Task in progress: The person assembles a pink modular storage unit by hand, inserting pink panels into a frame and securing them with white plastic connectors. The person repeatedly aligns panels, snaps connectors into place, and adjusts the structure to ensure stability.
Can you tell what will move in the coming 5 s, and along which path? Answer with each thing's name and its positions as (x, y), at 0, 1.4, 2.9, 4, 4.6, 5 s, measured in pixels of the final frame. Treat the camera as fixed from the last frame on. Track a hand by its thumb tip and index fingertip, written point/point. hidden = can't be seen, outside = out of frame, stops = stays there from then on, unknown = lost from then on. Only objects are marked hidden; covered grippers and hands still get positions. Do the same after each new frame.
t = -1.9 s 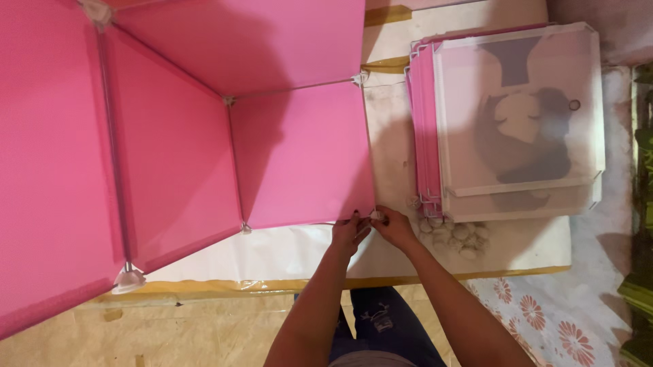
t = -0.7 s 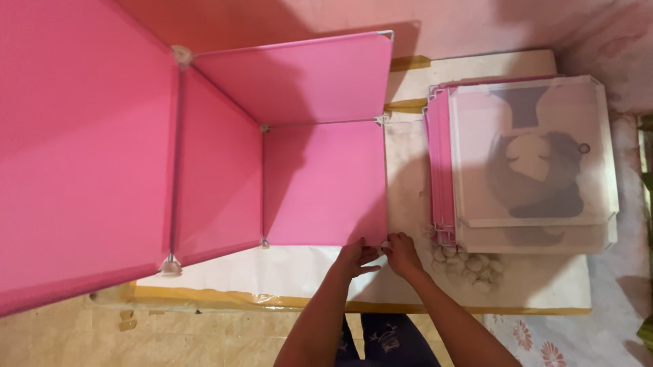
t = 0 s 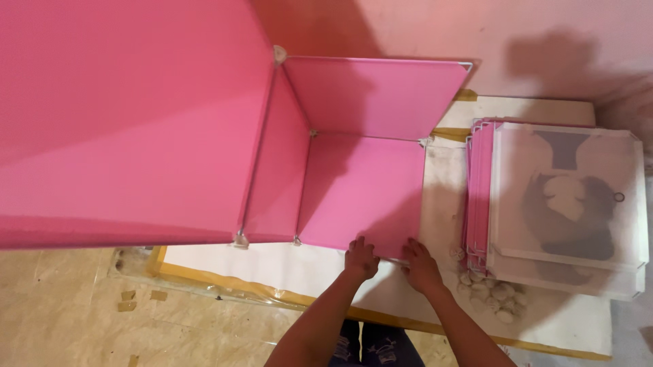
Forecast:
pink plastic panel: (482, 194) (482, 194) (482, 194) (470, 192) (444, 207) (464, 190)
left hand: (377, 259)/(371, 247) (371, 258)/(367, 251) (382, 262)/(381, 252) (449, 227)/(449, 227) (415, 238)/(413, 233) (469, 259)/(477, 225)
right hand: (404, 269)/(403, 247) (422, 252)/(418, 244) (458, 254)/(468, 239) (453, 251)/(462, 235) (458, 235)/(462, 218) (452, 212)/(465, 189)

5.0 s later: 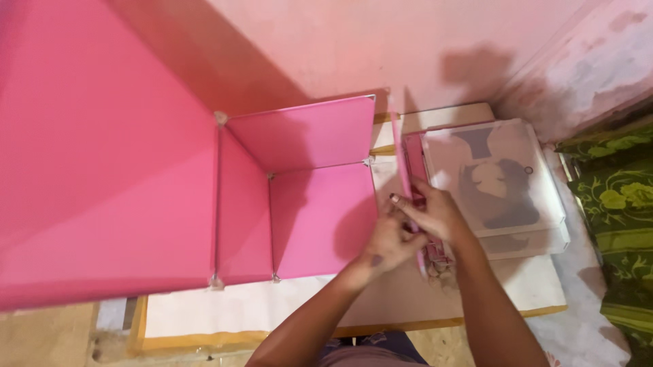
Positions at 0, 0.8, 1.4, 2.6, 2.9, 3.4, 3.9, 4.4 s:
pink plastic panel: (406, 183) (400, 189) (400, 187) (397, 181) stops
left hand: (422, 237)/(422, 209) (426, 277)/(416, 219) (422, 272)/(414, 217) (427, 266)/(403, 210) (426, 261)/(403, 204) stops
right hand: (402, 204)/(409, 184) (422, 181)/(427, 157) (419, 179)/(426, 154) (411, 170)/(418, 152) (411, 171)/(418, 148) (413, 173)/(421, 146) (412, 174)/(418, 148) (410, 173)/(416, 154)

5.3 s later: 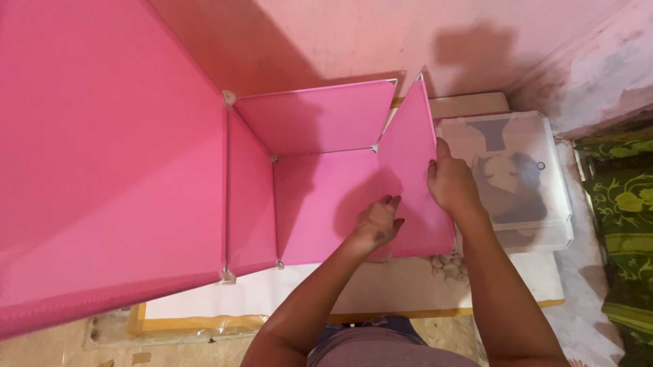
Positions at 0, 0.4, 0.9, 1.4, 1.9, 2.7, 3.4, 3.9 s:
pink plastic panel: (413, 173) (405, 174) (402, 173) (397, 175) stops
left hand: (401, 222)/(397, 197) (379, 164)/(382, 148) (375, 100)/(373, 74) (383, 99)/(383, 98) (378, 102)/(381, 102) stops
right hand: (433, 163)/(437, 142) (422, 160)/(424, 138) (419, 164)/(423, 143) (415, 166)/(419, 147) (416, 170)/(420, 147) (419, 171)/(424, 147) (418, 171)/(424, 148) (413, 169)/(416, 147)

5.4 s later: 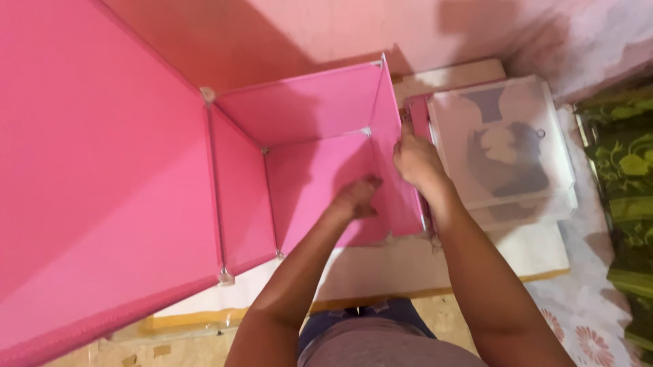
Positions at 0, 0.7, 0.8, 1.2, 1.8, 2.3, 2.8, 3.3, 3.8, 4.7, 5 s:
pink plastic panel: (393, 158) (389, 147) (392, 151) (382, 155) (374, 159) (376, 158) (372, 160) (371, 159) (374, 152) (393, 143) (399, 147)
white plastic connector: (389, 240) hidden hidden hidden (398, 228) (401, 228) (401, 224) (398, 225) (394, 226) (386, 228) (388, 229)
left hand: (376, 214)/(385, 176) (411, 228)/(390, 193) (412, 228)/(391, 194) (410, 233)/(395, 208) (406, 224)/(406, 231) (404, 228)/(401, 229) (404, 229)/(407, 231) (405, 231)/(402, 231) (398, 235)/(390, 236) (391, 229)/(397, 225) (392, 232)/(395, 225)
right hand: (398, 142)/(405, 131) (420, 187)/(413, 181) (412, 213)/(409, 206) (401, 236)/(398, 236) (399, 234)/(399, 235) (402, 234)/(404, 236) (399, 231)/(401, 235) (398, 233)/(394, 232) (398, 236)/(392, 224) (393, 221)/(400, 220) (397, 224)/(404, 237)

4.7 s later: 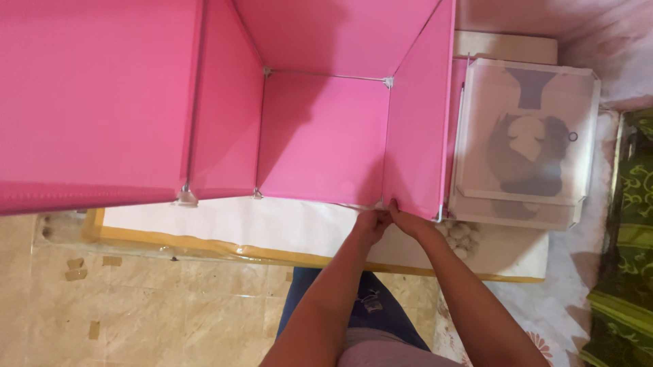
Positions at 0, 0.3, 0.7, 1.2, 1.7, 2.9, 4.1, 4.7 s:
pink plastic panel: (419, 117) (424, 124) (422, 129) (420, 121) (434, 137) (432, 127) (442, 181) (430, 188)
white plastic connector: (381, 206) (382, 208) (381, 208) (384, 208) (384, 249) stops
white plastic connector: hidden hidden hidden hidden hidden hidden (477, 104) (469, 66)
left hand: (385, 209)/(391, 206) (385, 212)/(389, 206) (384, 216)/(386, 204) (382, 213)/(384, 209) (391, 130)/(396, 113) (443, 141)/(455, 115) (436, 118)/(445, 105) (424, 71)/(431, 62)
right hand: (390, 202)/(396, 202) (393, 206)/(396, 221) (392, 211)/(395, 223) (394, 213)/(397, 208) (458, 141)/(460, 138) (436, 177)/(436, 173) (490, 106)/(481, 93) (474, 69)/(469, 57)

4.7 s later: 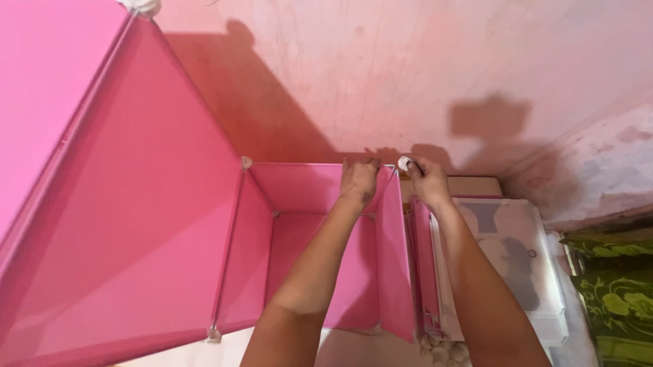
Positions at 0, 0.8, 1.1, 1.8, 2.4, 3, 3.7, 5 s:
white plastic connector: (404, 163) (396, 167) (399, 168) (398, 172) (398, 169) (394, 170) (388, 166) (385, 166)
left hand: (373, 169)/(378, 163) (378, 170)/(382, 171) (376, 170)/(382, 172) (379, 170)/(383, 169) (377, 170)/(382, 172) (374, 171)/(385, 172) (388, 164)/(390, 162) (389, 167)/(387, 166)
right hand: (408, 164)/(403, 158) (402, 165)/(394, 162) (405, 166)/(395, 161) (405, 172)/(397, 168) (405, 168)/(396, 162) (400, 172)/(395, 163) (384, 205)/(390, 206) (384, 206)/(388, 208)

